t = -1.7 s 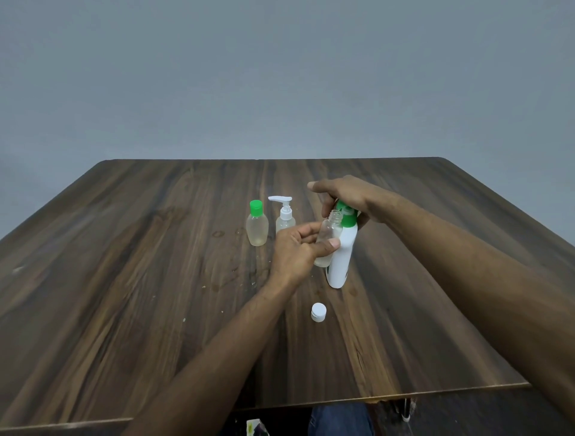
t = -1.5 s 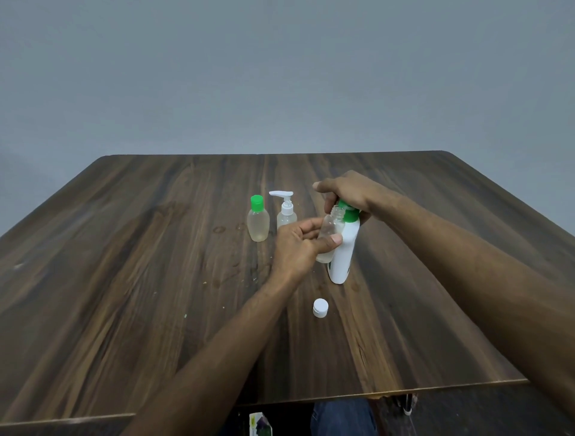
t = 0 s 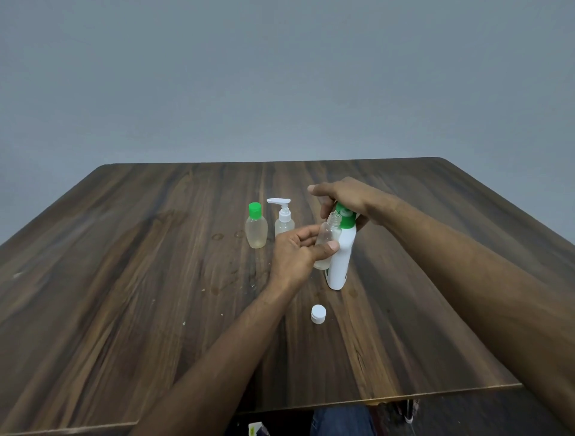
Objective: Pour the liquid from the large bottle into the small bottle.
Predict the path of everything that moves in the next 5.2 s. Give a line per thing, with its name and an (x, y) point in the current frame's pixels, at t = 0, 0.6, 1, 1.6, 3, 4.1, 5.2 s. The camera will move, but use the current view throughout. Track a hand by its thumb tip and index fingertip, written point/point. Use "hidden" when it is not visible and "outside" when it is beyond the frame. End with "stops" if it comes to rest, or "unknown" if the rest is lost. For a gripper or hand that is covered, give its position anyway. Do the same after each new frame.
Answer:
right hand: (308, 188)/(322, 214) (307, 189)/(322, 214) (306, 184)/(321, 212) (307, 186)/(322, 213) (312, 193)/(322, 213) (322, 199)/(322, 215) (322, 200)/(322, 215)

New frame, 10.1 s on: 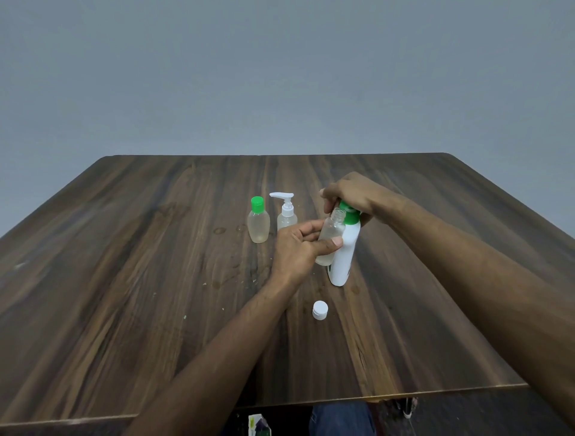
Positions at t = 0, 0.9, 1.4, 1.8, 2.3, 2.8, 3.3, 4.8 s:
right hand: (319, 191)/(325, 210) (320, 194)/(325, 210) (319, 190)/(326, 210) (314, 183)/(324, 208) (315, 178)/(324, 208) (314, 180)/(324, 207) (315, 182)/(324, 208) (323, 193)/(325, 207)

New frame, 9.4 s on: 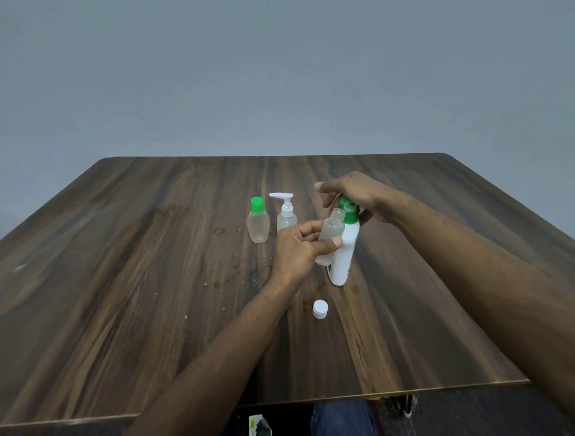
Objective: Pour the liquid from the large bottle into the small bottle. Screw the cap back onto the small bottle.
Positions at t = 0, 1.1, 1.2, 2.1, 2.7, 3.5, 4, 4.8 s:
small clear plastic bottle: (330, 237) (329, 237) (329, 238) (328, 237) (285, 272) (286, 304) (290, 308) (292, 303)
small white screw cap: (320, 309) (320, 309) (320, 309) (320, 309) (320, 309) (303, 275) (303, 280) (305, 273)
left hand: (340, 241)/(336, 223) (340, 241)/(336, 223) (341, 242)/(337, 224) (338, 239)/(334, 224) (296, 275)/(291, 253) (296, 312)/(290, 284) (304, 314)/(299, 285) (305, 306)/(300, 278)
right hand: (314, 187)/(324, 207) (318, 193)/(324, 208) (324, 200)/(325, 208) (316, 186)/(325, 206) (347, 264)/(346, 268) (299, 281)/(290, 266) (288, 287)/(305, 278) (272, 280)/(296, 269)

